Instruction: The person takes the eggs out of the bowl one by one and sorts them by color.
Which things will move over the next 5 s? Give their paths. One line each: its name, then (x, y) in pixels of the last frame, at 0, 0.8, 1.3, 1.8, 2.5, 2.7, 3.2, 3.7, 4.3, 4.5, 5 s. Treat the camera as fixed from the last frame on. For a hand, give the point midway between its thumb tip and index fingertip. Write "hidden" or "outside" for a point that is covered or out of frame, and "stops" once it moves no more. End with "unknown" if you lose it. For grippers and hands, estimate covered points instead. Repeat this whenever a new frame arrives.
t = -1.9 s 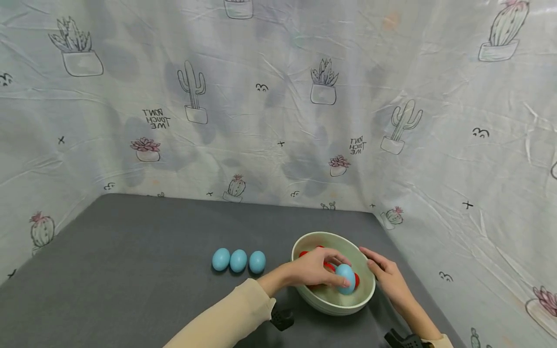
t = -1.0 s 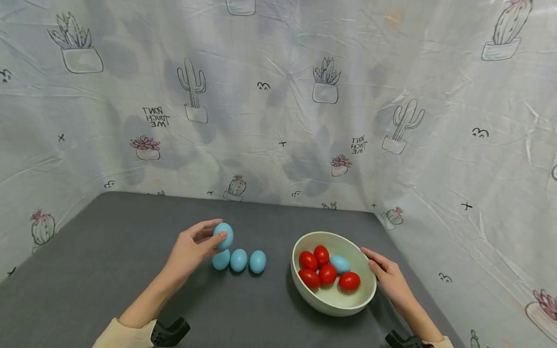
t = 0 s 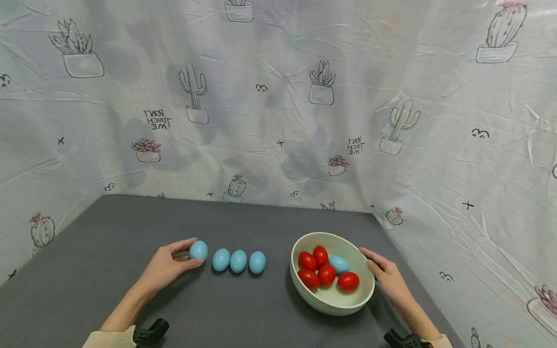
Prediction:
left hand: (195, 249) (198, 259) (200, 258) (200, 260) (200, 258) (200, 255) (215, 235) (281, 244) (338, 260) stops

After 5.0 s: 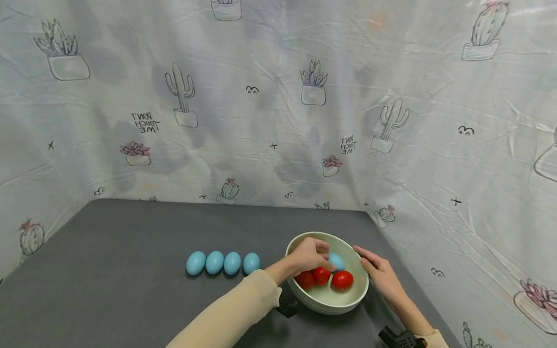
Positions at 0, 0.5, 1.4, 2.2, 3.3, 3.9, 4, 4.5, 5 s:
light blue egg: (335, 262) (349, 284) (342, 297) (338, 296) (332, 272) (298, 252) (290, 250) (246, 247) (195, 243)
left hand: (332, 259) (347, 280) (349, 294) (343, 298) (334, 270) (299, 250) (290, 248) (245, 244) (193, 240)

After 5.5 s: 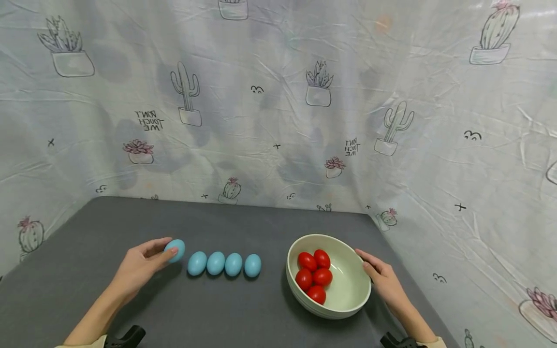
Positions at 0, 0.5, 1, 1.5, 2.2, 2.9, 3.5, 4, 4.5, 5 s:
light blue egg: (174, 250) (173, 254) (171, 254) (171, 255) (176, 263) stops
left hand: (169, 244) (167, 248) (164, 248) (164, 250) (171, 259) (174, 259) (171, 251) (224, 242) (292, 265) (321, 281)

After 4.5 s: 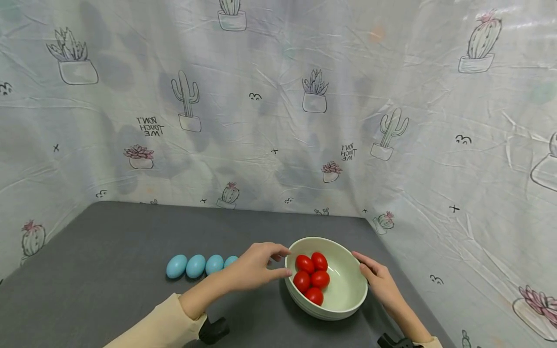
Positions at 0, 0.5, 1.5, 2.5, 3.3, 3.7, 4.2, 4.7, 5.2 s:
red egg: (314, 297) (314, 297) (322, 302) (333, 302) (333, 303) (335, 302) (318, 266) (253, 281) (244, 290)
left hand: (289, 266) (318, 281) (330, 297) (333, 302) (332, 303) (334, 301) (314, 264) (252, 277) (244, 289)

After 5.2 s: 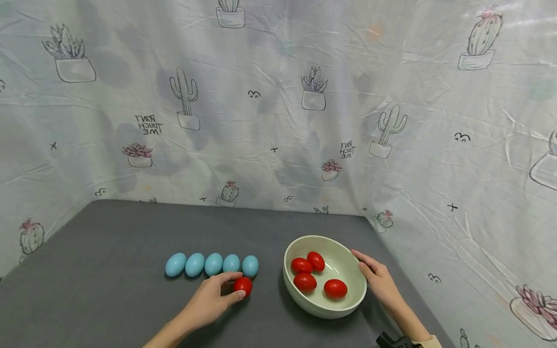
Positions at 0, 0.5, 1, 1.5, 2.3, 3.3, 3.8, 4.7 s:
left hand: (243, 286) (242, 296) (242, 295) (244, 293) (241, 295) (241, 276) (293, 258) (328, 267)

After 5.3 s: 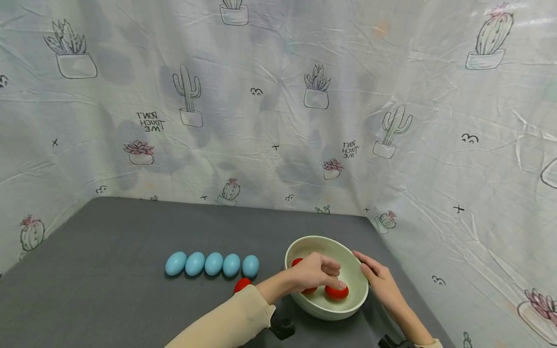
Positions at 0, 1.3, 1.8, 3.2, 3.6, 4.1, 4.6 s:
red egg: (337, 291) (345, 299) (348, 298) (349, 297) (348, 275) (245, 257) (221, 280)
left hand: (341, 280) (340, 301) (343, 300) (346, 299) (345, 278) (244, 259) (219, 281)

